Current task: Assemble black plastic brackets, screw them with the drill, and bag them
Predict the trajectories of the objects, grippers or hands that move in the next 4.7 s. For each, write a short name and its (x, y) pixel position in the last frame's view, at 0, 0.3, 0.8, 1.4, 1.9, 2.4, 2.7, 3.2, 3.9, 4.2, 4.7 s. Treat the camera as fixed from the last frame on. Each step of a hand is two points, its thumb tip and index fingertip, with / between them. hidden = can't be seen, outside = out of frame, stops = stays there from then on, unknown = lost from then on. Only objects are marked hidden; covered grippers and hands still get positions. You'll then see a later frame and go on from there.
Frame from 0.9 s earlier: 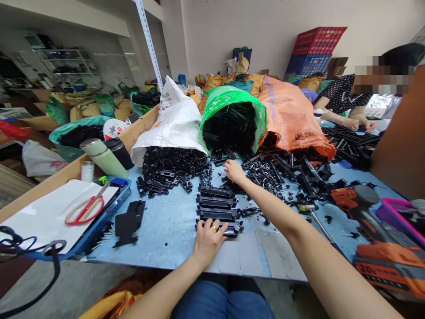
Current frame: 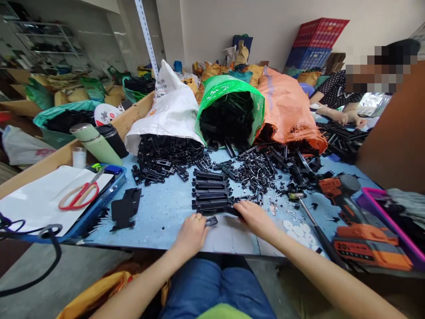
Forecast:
short black plastic link: (210, 222) (220, 224) (227, 216) (219, 213) (212, 220) (205, 226) (207, 229) (205, 233) (229, 239) stops
black plastic channel bar: (234, 211) (234, 220) (238, 221) (228, 218) (237, 234) (231, 230) (236, 230) (232, 235) (242, 230) (242, 230) (237, 228)
black plastic forked arm: hidden hidden hidden hidden hidden (257, 160) (250, 246) (248, 243) (268, 243) stops
left hand: (207, 222)/(208, 217) (222, 227)/(225, 215) (227, 219)/(228, 207) (220, 221)/(221, 209) (232, 234)/(242, 227) (227, 233)/(231, 222) (237, 235)/(242, 227) (244, 251)/(239, 235) (252, 187)/(252, 188) (223, 209)/(224, 210) (220, 219)/(219, 221)
right hand: (238, 220)/(231, 211) (237, 228)/(232, 215) (240, 230)/(235, 211) (231, 225)/(226, 208) (245, 150)/(258, 143) (260, 170)/(260, 162) (258, 257)/(262, 250) (256, 250)/(260, 244) (279, 208)/(276, 205) (280, 191)/(279, 191) (267, 219)/(266, 217)

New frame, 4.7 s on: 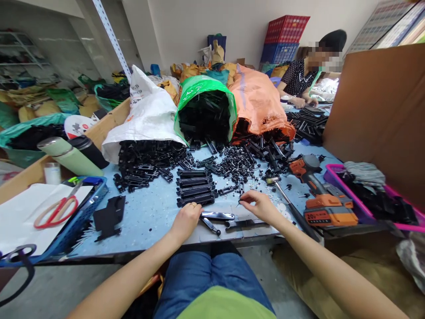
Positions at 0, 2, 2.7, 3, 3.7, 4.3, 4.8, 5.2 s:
orange cordless drill: (310, 174) hidden hidden (248, 149) (189, 161) (187, 173) (186, 186) (181, 196)
black plastic channel bar: (218, 215) (196, 221) stops
left hand: (202, 210)/(202, 212) (209, 180)/(199, 173) (209, 186)/(200, 176) (212, 189)/(201, 177) (213, 190)/(200, 177) (211, 202)/(200, 185) (209, 208)/(200, 192) (208, 208)/(201, 195)

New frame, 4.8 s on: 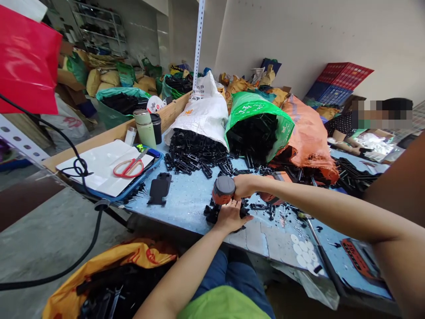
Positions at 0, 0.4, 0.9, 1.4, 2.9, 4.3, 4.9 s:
orange cordless drill: (229, 189) (226, 198) (246, 183) (261, 172) (269, 206) (362, 216) (353, 218)
bunch of black brackets: (222, 213) (222, 213) (222, 213) (222, 213) (222, 213) (222, 213) (229, 201)
left hand: (253, 217)/(242, 200) (253, 218)/(242, 203) (249, 217)/(240, 202) (236, 191)/(233, 180) (246, 235)/(241, 208) (232, 219)/(228, 208) (204, 229)/(203, 240)
right hand: (238, 200)/(239, 198) (235, 208)/(236, 204) unknown

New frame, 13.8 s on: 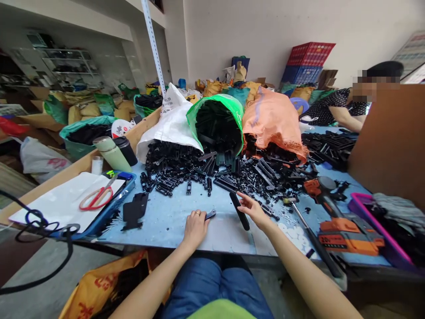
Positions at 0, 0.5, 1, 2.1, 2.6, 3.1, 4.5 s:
short black plastic link: (209, 215) (217, 223) (229, 218) (217, 217) (210, 222) (204, 227) hidden
black plastic channel bar: (240, 211) (244, 233) (237, 220) (230, 232) (225, 230) (225, 230) (239, 229)
black plastic forked arm: hidden hidden hidden hidden (264, 167) (243, 238) (260, 237)
left hand: (209, 219)/(208, 216) (221, 227)/(219, 218) (230, 224)/(233, 214) (221, 226)/(226, 211) (218, 227)/(224, 221) (239, 248)/(234, 227) (253, 193)/(254, 194)
right hand: (238, 207)/(237, 194) (253, 243)/(246, 228) (240, 227)/(234, 212) (238, 212)/(235, 202) (271, 174)/(266, 176) (246, 246)/(249, 241) (307, 206)/(307, 207)

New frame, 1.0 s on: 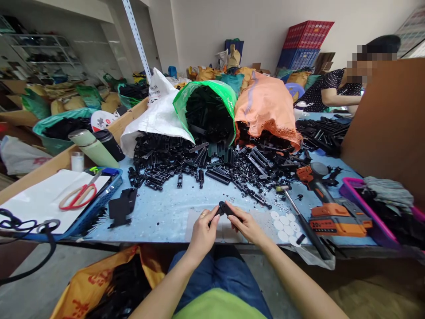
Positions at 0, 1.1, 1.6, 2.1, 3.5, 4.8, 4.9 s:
short black plastic link: (218, 211) (207, 210) (200, 215) (193, 221) hidden (213, 233) (214, 232)
black plastic channel bar: (229, 212) (222, 224) (218, 221) (217, 221) (231, 220) (223, 219) (224, 219)
black plastic forked arm: hidden hidden (255, 156) (233, 230) (249, 229) stops
left hand: (219, 217)/(222, 206) (211, 218)/(216, 203) (209, 220)/(215, 213) (230, 240)/(225, 218) (245, 184)/(246, 184) (198, 213)/(208, 213) (201, 214)/(211, 215)
right hand: (229, 219)/(224, 204) (229, 203)/(226, 193) (263, 163)/(258, 165) (237, 237)/(240, 231) (299, 194)/(299, 195) (242, 219)/(237, 217) (242, 219)/(237, 217)

